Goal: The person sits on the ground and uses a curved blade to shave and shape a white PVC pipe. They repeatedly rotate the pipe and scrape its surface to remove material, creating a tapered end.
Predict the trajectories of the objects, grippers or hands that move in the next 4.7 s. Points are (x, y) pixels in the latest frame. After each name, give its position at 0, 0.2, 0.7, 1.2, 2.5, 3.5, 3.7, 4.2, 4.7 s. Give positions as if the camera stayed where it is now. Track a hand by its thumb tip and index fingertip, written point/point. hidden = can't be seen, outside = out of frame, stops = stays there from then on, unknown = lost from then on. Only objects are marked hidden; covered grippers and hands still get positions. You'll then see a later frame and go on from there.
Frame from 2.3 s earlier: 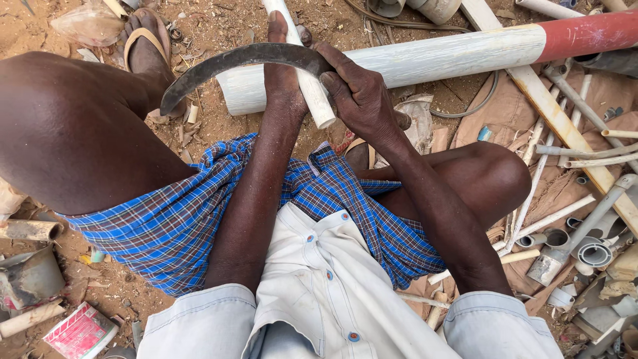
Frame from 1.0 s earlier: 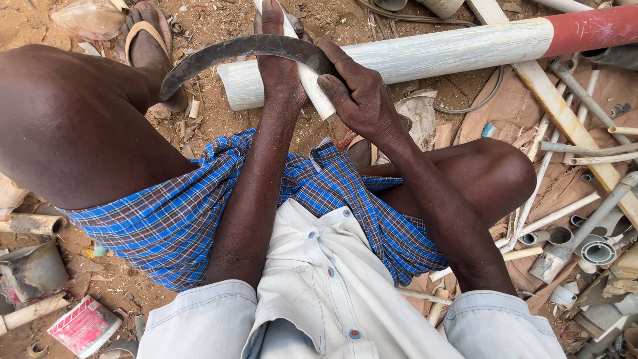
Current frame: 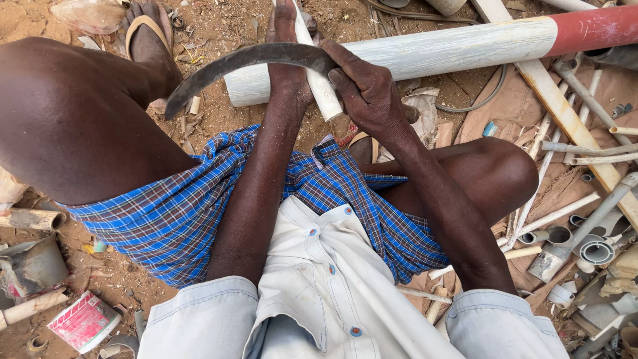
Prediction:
curved sickle with wooden handle: (282, 53) (281, 67) (284, 58) (283, 55) (284, 46) (276, 68) (283, 53) (278, 60) (279, 68)
left hand: (316, 34)/(286, 8) (270, 9)/(294, 19) (278, 19)/(308, 26) (271, 22)/(297, 26) (296, 25)/(318, 28) (286, 12)/(318, 32) (284, 17)/(316, 29) (288, 19)/(317, 31) (283, 16)/(307, 27)
right hand: (331, 82)/(327, 49) (322, 82)/(316, 50) (325, 78)/(318, 46) (318, 76)/(314, 44) (327, 78)/(324, 40) (322, 90)/(318, 56) (324, 80)/(320, 44) (322, 83)/(320, 46) (321, 87)/(319, 51)

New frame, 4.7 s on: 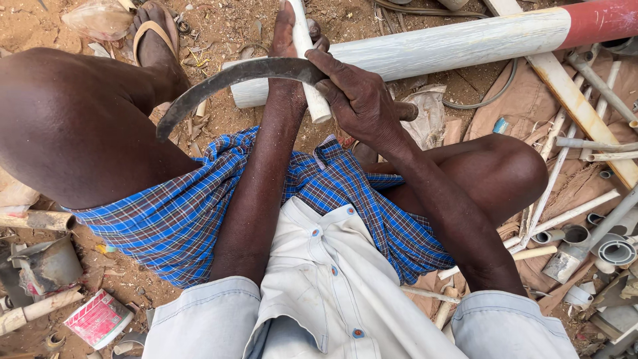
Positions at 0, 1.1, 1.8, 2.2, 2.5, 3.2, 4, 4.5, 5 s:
curved sickle with wooden handle: (274, 67) (278, 59) (283, 62) (282, 50) (281, 58) (283, 75) (280, 50) (281, 69) (281, 74)
short thin white PVC pipe with blue stripe: (302, 40) (303, 38) (307, 38) (305, 30) (307, 33) (310, 43) (309, 32) (315, 41) (314, 41)
left hand: (279, 13)/(304, 23) (290, 19)/(304, 18) (289, 17)/(304, 16) (285, 15)/(304, 16) (289, 14)/(306, 16) (292, 15)/(307, 16) (306, 19)/(309, 7) (298, 14)/(312, 14) (327, 40)/(310, 7)

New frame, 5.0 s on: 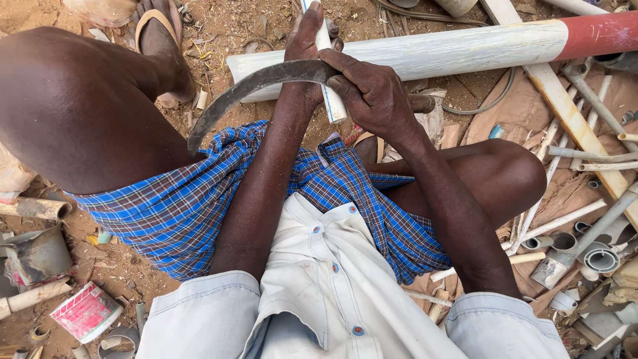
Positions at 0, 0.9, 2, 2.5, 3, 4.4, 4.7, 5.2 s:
curved sickle with wooden handle: (291, 71) (294, 35) (290, 48) (294, 46) (294, 59) (285, 85) (292, 54) (290, 71)
short thin white PVC pipe with blue stripe: (323, 41) (311, 26) (304, 29) (312, 28) (312, 34) (302, 39) (308, 33) (307, 39)
left hand: (336, 40)/(321, 7) (295, 16)/(307, 16) (285, 7)/(297, 1) (294, 5)/outside (289, 7)/(306, 1) (286, 4)/(295, 6) (291, 5)/(307, 13) (289, 3)/(301, 1)
right hand: (329, 80)/(324, 48) (334, 66)/(333, 34) (335, 77)/(332, 43) (335, 72)/(333, 40) (331, 77)/(328, 46) (326, 89)/(318, 61) (331, 68)/(327, 40) (329, 81)/(325, 52)

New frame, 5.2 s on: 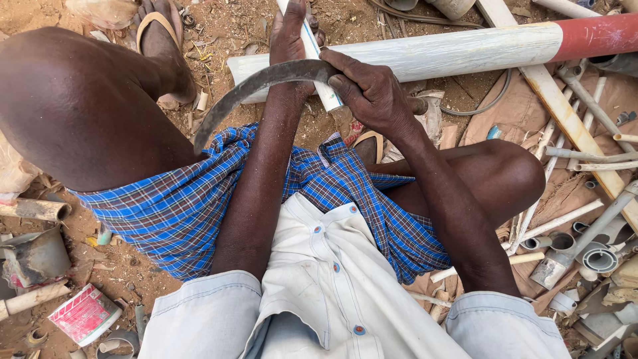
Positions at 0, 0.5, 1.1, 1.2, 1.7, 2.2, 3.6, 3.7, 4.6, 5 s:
curved sickle with wooden handle: (292, 71) (289, 81) (289, 68) (289, 75) (295, 61) (308, 42) (312, 60) (317, 45) (381, 30) (386, 37)
short thin white PVC pipe with blue stripe: (309, 40) (303, 39) (305, 42) (308, 42) (301, 37) (289, 24) (267, 24) (267, 26) (277, 26) (281, 26)
left hand: (292, 4)/(303, 3) (288, 8)/(296, 14) (286, 7)/(292, 6) (290, 9)/(296, 9) (283, 4)/(289, 10) (260, 0)/outside outside outside unknown
right hand: (331, 82)/(327, 53) (328, 86)/(322, 58) (330, 79)/(326, 51) (329, 82)/(324, 54) (333, 79)/(328, 51) (354, 64)/(351, 30) (355, 73)/(354, 45) (359, 70)/(358, 42) (373, 62)/(363, 54) (360, 72)/(359, 61)

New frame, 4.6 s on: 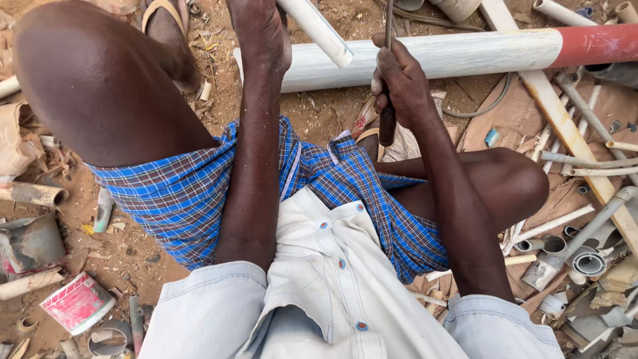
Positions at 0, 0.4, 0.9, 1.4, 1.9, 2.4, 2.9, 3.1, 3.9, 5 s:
curved sickle with wooden handle: (389, 25) (393, 33) (377, 26) (382, 20) (403, 6) (353, 12) (442, 16) (436, 17) (536, 33) hidden
short thin white PVC pipe with blue stripe: (286, 17) (290, 17) outside outside outside (294, 12) outside outside (293, 32) (283, 23)
right hand: (380, 57)/(369, 50) (366, 67)/(364, 57) (377, 51)/(379, 35) (356, 70)/(370, 42) (365, 68)/(394, 19) (358, 71)/(379, 29) (411, 41)/outside (408, 41)/(433, 0) (572, 6)/(546, 9) unknown

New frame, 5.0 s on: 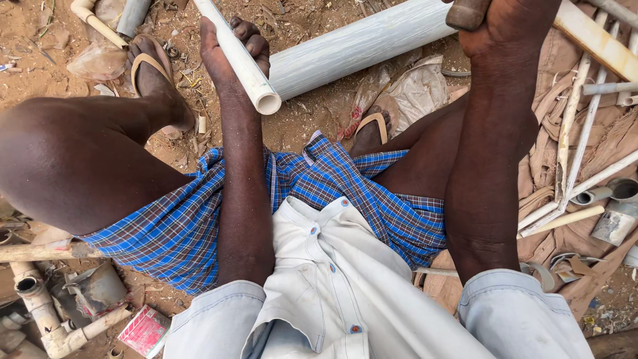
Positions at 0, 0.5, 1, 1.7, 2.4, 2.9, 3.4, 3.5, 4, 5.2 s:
curved sickle with wooden handle: hidden hidden (447, 20) (421, 26) outside (256, 32) (200, 39) (199, 38) (205, 58) (214, 54)
short thin white PVC pipe with blue stripe: (231, 48) (221, 49) (235, 41) (244, 60) (236, 65) (234, 67) (239, 70) (242, 69) (229, 74) (254, 68)
left hand: (199, 23)/(226, 24) (184, 25)/(216, 23) (183, 21)/(203, 17) (189, 23)/(205, 19) (196, 29)/outside (176, 30)/(193, 5) (188, 41)/(204, 18) (190, 35)/(207, 16) (170, 33)/(184, 15) (198, 30)/(215, 13)

